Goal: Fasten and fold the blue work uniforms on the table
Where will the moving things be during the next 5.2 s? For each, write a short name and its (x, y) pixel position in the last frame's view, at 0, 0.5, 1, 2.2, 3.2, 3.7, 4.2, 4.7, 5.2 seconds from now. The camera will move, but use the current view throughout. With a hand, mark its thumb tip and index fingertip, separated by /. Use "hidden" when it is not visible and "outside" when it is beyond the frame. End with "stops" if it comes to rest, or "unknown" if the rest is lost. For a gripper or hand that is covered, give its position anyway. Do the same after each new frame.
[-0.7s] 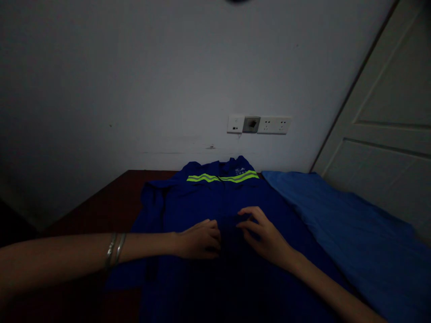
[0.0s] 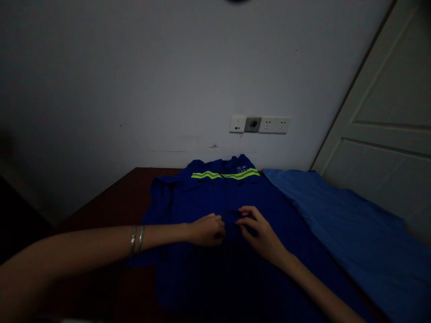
dark blue work shirt with reflective stripes: (232, 219) (235, 224) (234, 227) (232, 234) (232, 229) (233, 232) stops
left hand: (221, 241)/(222, 243) (223, 232)/(225, 233) (229, 224)/(226, 224) (222, 239)/(225, 238) (213, 238)/(218, 236) (220, 245)/(227, 245) (219, 242)/(225, 241) (227, 248)/(231, 248) (227, 247)/(232, 248)
right hand: (244, 226)/(236, 225) (250, 215)/(244, 211) (235, 226)/(229, 214) (236, 243)/(230, 236) (232, 242)/(236, 240) (246, 232)/(245, 235) (251, 232)/(247, 230) (241, 244)/(236, 235) (240, 245)/(233, 238)

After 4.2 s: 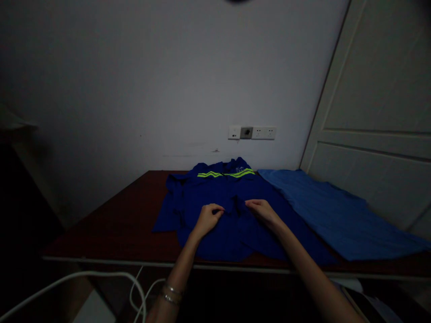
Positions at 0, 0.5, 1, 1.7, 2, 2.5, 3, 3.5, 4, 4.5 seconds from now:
left hand: (222, 212)/(227, 211) (228, 215)/(232, 215) (228, 215)/(232, 215) (229, 215)/(232, 215) (228, 215)/(232, 214) (228, 208)/(227, 213) (229, 209)/(228, 213) (229, 208)/(228, 207) (232, 208)/(234, 203) (230, 207)/(232, 208)
right hand: (245, 204)/(243, 205) (239, 211)/(235, 208) (237, 211)/(233, 209) (234, 213)/(231, 209) (232, 212)/(229, 209) (233, 210)/(230, 208) (234, 209)/(231, 205) (235, 206)/(235, 203) (235, 203)/(235, 200) (235, 203)/(232, 201)

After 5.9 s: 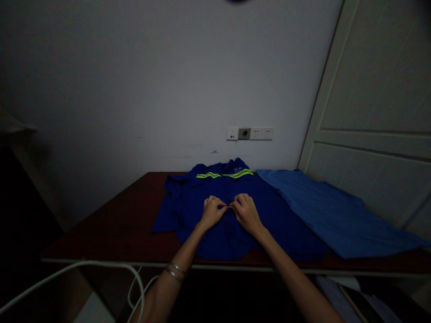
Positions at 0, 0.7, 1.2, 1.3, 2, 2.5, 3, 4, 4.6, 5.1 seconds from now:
left hand: (228, 207)/(228, 207) (227, 208)/(227, 208) (227, 207)/(227, 208) (228, 207)/(228, 208) (230, 225)/(225, 223) (226, 212)/(225, 216) (230, 198)/(228, 203) (218, 196)/(218, 193) (217, 194)/(219, 191) (219, 196)/(223, 193)
right hand: (233, 205)/(232, 206) (232, 206)/(228, 205) (231, 207)/(229, 206) (232, 206)/(230, 206) (232, 203)/(229, 203) (234, 208)/(231, 207) (231, 211)/(230, 203) (232, 236)/(229, 226) (231, 233)/(229, 226) (237, 214)/(233, 213)

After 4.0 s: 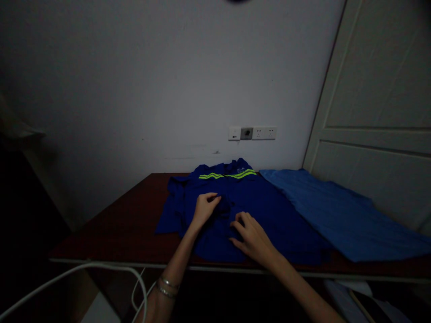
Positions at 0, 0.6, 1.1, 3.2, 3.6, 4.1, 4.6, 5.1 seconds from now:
left hand: (220, 197)/(220, 194) (219, 195)/(221, 192) (221, 197)/(226, 194) (229, 216)/(231, 217) stops
right hand: (235, 237)/(232, 228) (235, 235)/(232, 227) (240, 216)/(236, 214) (231, 215)/(230, 211) (232, 217)/(232, 209) (233, 213)/(232, 208) (234, 211)/(232, 209) (236, 210)/(232, 209)

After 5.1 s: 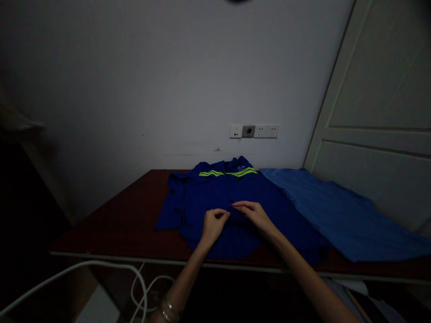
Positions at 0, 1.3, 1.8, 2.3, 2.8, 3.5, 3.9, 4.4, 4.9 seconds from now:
left hand: (229, 213)/(230, 214) (227, 216)/(232, 216) (231, 216)/(231, 215) (231, 216)/(231, 219) (234, 212)/(232, 209) (237, 217)/(233, 216) (233, 218)/(234, 216) (232, 218)/(234, 217) (231, 215)/(223, 223)

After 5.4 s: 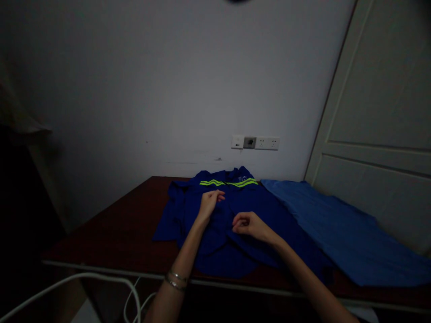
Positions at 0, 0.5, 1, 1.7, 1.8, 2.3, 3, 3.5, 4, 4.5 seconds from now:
dark blue work shirt with reflective stripes: (235, 218) (233, 214) (233, 214) (233, 210) (232, 210) (232, 209) (232, 211) stops
left hand: (219, 191)/(225, 194) (213, 178)/(217, 181) (198, 193)/(197, 196) (180, 217)/(175, 217) (180, 217)/(173, 219) (176, 228)/(164, 233) (165, 216)/(158, 218) (178, 234)/(174, 237) (175, 232)/(168, 234) (196, 240)/(191, 242)
right hand: (234, 231)/(234, 227) (235, 235)/(233, 231) (236, 229)/(234, 229) (305, 228)/(302, 229) (309, 233)/(309, 237) (306, 244)/(308, 247) (309, 246)/(307, 247) (313, 246)/(302, 235) (321, 247)/(311, 238) (293, 259)/(283, 255)

